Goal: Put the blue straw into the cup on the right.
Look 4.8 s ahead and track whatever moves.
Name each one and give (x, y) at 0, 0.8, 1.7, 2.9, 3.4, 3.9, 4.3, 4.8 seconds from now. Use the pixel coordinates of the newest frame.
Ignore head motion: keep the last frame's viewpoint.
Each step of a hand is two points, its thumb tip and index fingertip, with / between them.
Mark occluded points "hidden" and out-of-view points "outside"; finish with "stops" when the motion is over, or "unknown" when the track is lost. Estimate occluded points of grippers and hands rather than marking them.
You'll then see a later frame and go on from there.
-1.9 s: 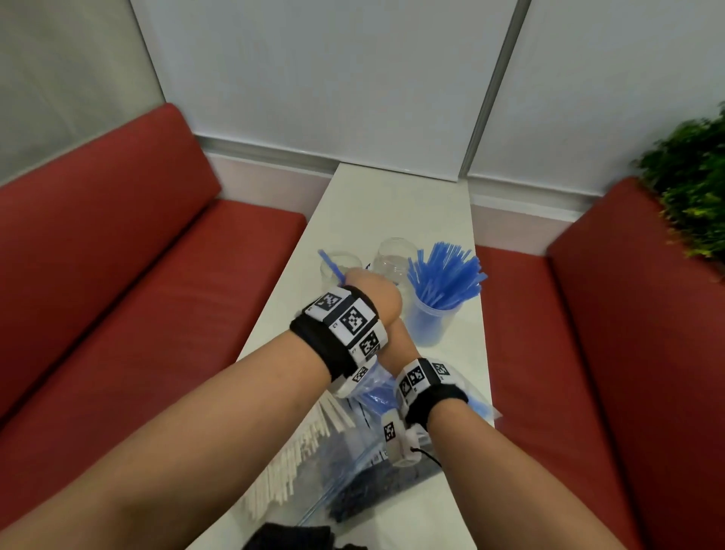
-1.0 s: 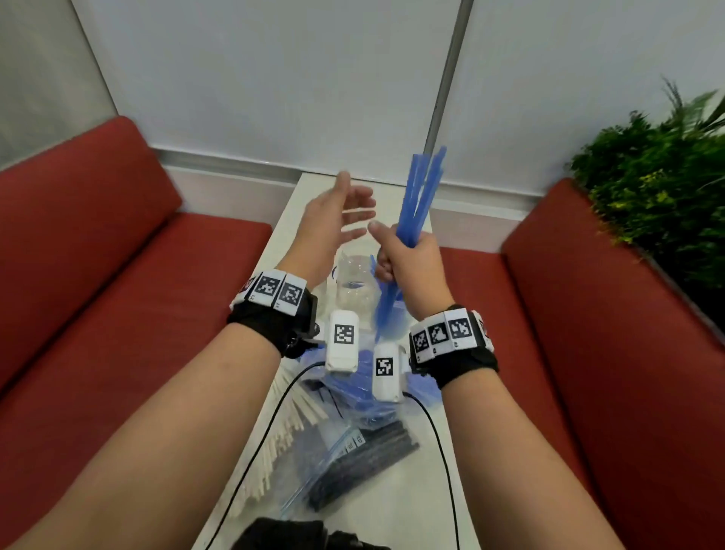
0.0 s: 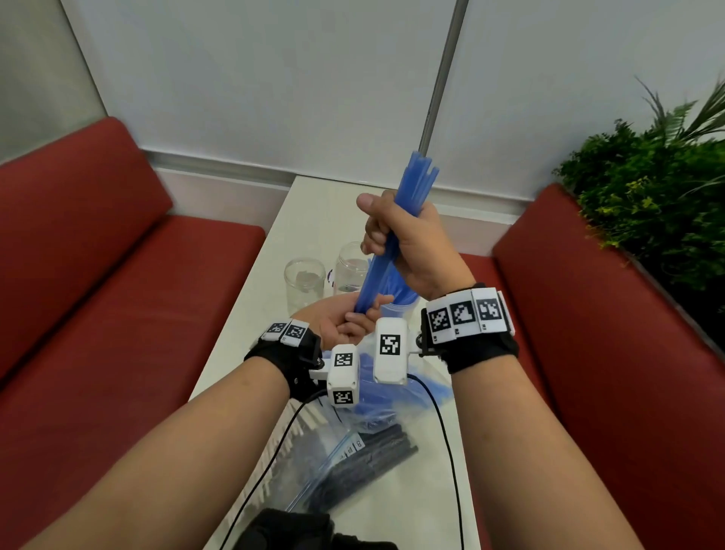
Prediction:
bunch of blue straws: (394, 234) (400, 235) (411, 257) hidden hidden hidden hidden hidden
bunch of blue straws: hidden hidden hidden hidden (315, 316) (346, 272) (365, 281) (429, 210)
left hand: (385, 301)/(378, 310) (373, 288)/(376, 293) (334, 303)/(347, 311) (338, 347)/(337, 354) (342, 328)/(341, 331) (364, 275)/(356, 278) (426, 197)/(421, 240) (360, 283)/(391, 309)
right hand: (359, 203)/(390, 226) (369, 209)/(394, 234) (399, 251)/(401, 255) (380, 270)/(395, 251) (347, 336)/(341, 313) (328, 315)/(329, 321) (338, 276)/(355, 293) (395, 188)/(415, 217)

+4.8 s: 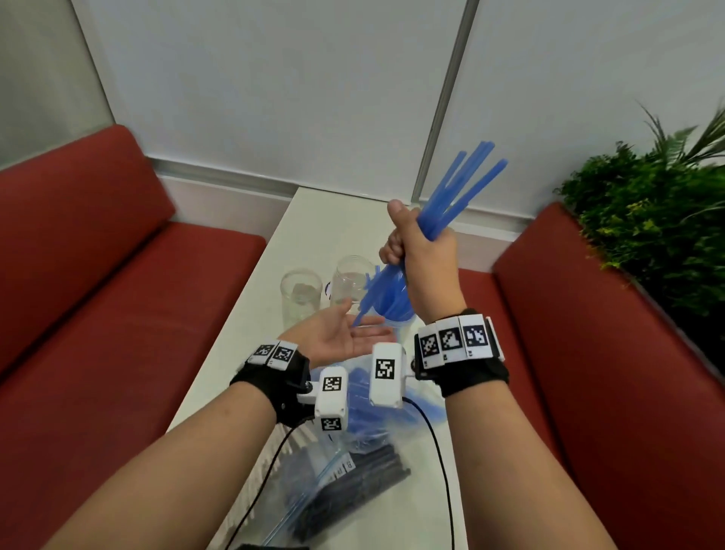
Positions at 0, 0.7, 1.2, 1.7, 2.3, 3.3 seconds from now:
bunch of blue straws: (425, 229) (397, 260) (400, 271) (373, 292) (403, 277) hidden
left hand: (355, 299)/(386, 326) (369, 308)/(365, 320) (368, 312)/(366, 324) (336, 327)/(337, 333) (320, 356)/(329, 351) (330, 363)/(332, 366)
right hand: (391, 206)/(410, 236) (377, 228)/(388, 240) (383, 233)/(409, 264) (370, 277)/(372, 283) (400, 271)/(405, 277) (398, 261)/(398, 253)

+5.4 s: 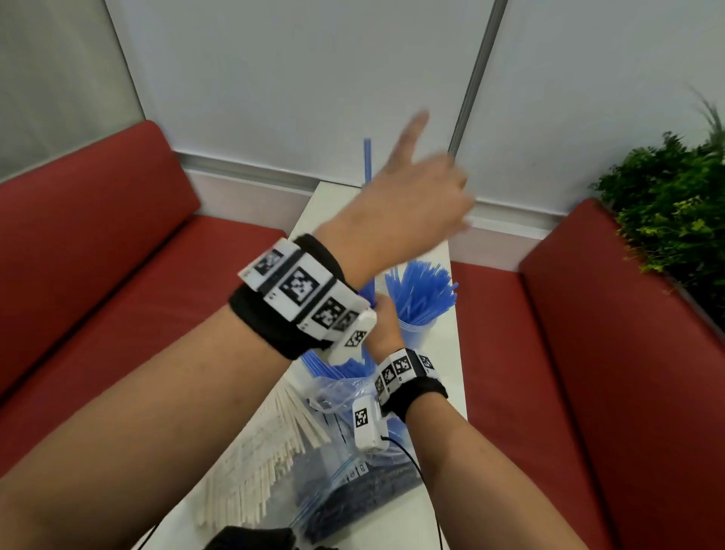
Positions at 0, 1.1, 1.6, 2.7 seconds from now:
bunch of blue straws: (368, 284) (374, 267) (408, 246) (395, 266)
left hand: (447, 224)/(428, 219) (461, 159)/(420, 184) (345, 183)/(363, 212) (382, 305)/(387, 316)
right hand: (341, 300)/(358, 309) (349, 260)/(364, 282) (377, 211)/(396, 232) (373, 238)/(393, 253)

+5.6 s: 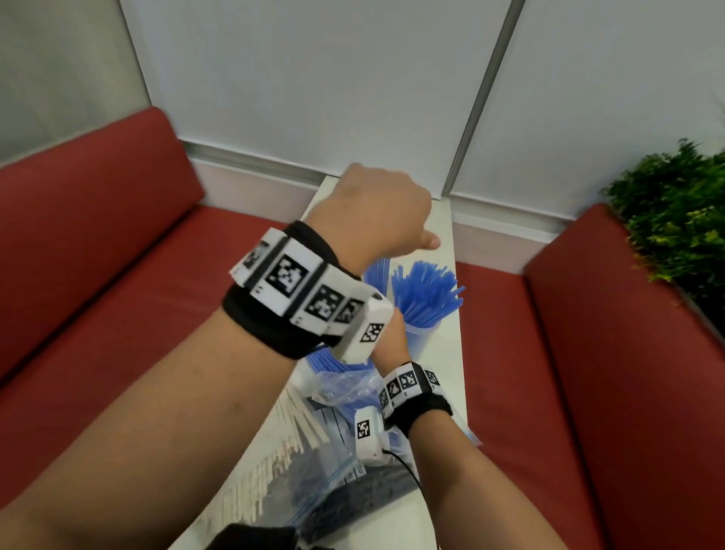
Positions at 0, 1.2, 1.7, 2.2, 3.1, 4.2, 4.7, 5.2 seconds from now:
bunch of blue straws: (377, 284) (415, 245) (412, 262) (413, 283) (430, 291) hidden hidden hidden
bunch of blue straws: hidden hidden hidden hidden hidden (329, 327) (350, 271) (382, 287)
left hand: (437, 236)/(393, 233) (392, 301)/(415, 307) (382, 286)/(389, 299) (363, 305)/(372, 314) (354, 373)/(366, 366) (350, 347)/(344, 351) (371, 309)/(359, 314) (485, 225)/(432, 248)
right hand: (354, 312)/(363, 319) (387, 217)/(403, 232) (386, 242)/(394, 258) (403, 275)/(404, 278) (420, 293)/(421, 291) (412, 287)/(408, 260) (352, 326)/(344, 317) (352, 284)/(376, 305)

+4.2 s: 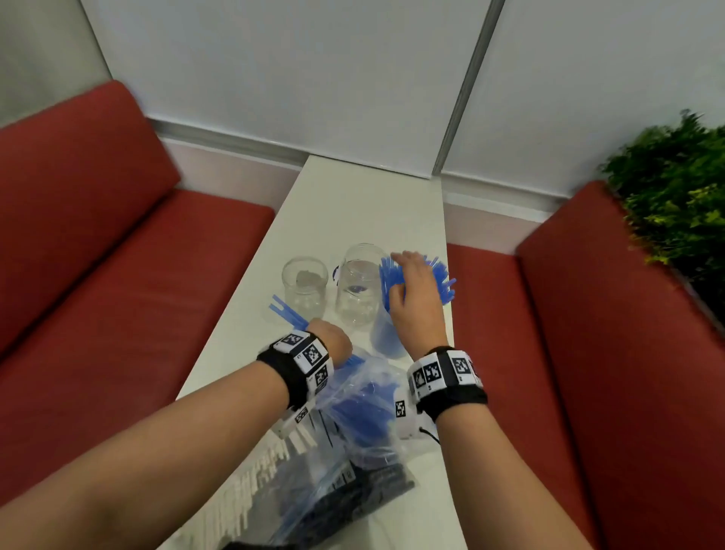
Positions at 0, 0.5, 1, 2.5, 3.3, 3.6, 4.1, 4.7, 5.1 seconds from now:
bunch of blue straws: (312, 329) (328, 276) (363, 298) (403, 247) (389, 279) (409, 282) (416, 285) hidden hidden
left hand: (335, 350)/(329, 354) (353, 317)/(340, 323) (482, 230)/(420, 253) (376, 303)/(390, 314) (352, 313)/(353, 321) (346, 307)/(357, 321) (353, 370)/(363, 364) (345, 366)/(345, 368) (343, 356)/(338, 357)
right hand: (400, 286)/(395, 256) (334, 332)/(325, 322) (331, 290)/(358, 316) (371, 212)/(381, 239) (372, 253)/(377, 274) (402, 269)/(400, 275) (410, 286)/(414, 289) (399, 256)/(416, 238) (399, 291)/(385, 272)

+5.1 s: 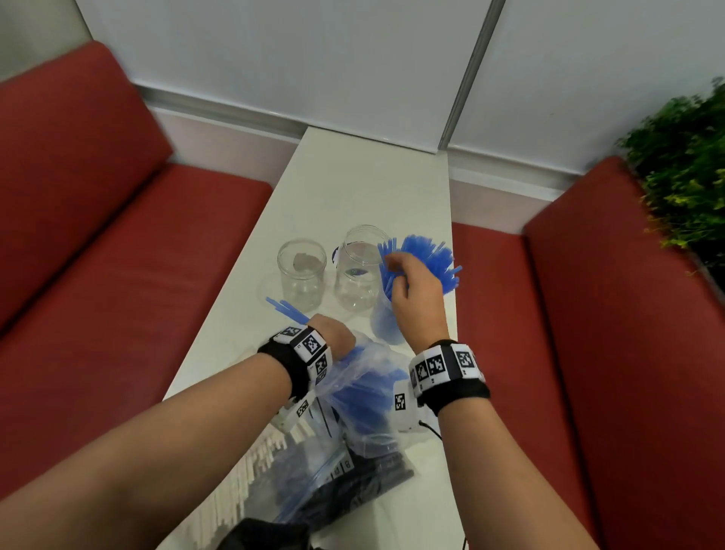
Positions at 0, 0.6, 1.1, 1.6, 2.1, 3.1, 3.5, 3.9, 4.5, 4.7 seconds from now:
bunch of blue straws: (306, 322) (353, 262) (375, 314) (429, 240) (407, 248) (424, 270) hidden hidden hidden hidden
bunch of blue straws: hidden hidden hidden hidden hidden hidden hidden hidden (312, 314) (323, 295)
left hand: (342, 346)/(337, 346) (402, 279)/(385, 280) (465, 271)/(399, 289) (369, 291)/(394, 323) (370, 292)/(371, 305) (345, 330)/(359, 333) (346, 362)/(359, 352) (352, 357)/(358, 352) (342, 341)/(341, 334) (346, 328)/(342, 322)
right hand: (402, 280)/(386, 259) (331, 307)/(344, 329) (345, 294)/(357, 311) (379, 196)/(411, 237) (364, 222)/(376, 253) (415, 274)/(417, 279) (410, 239)/(432, 223) (394, 263)/(418, 238) (354, 352)/(356, 313) (343, 349)/(346, 335)

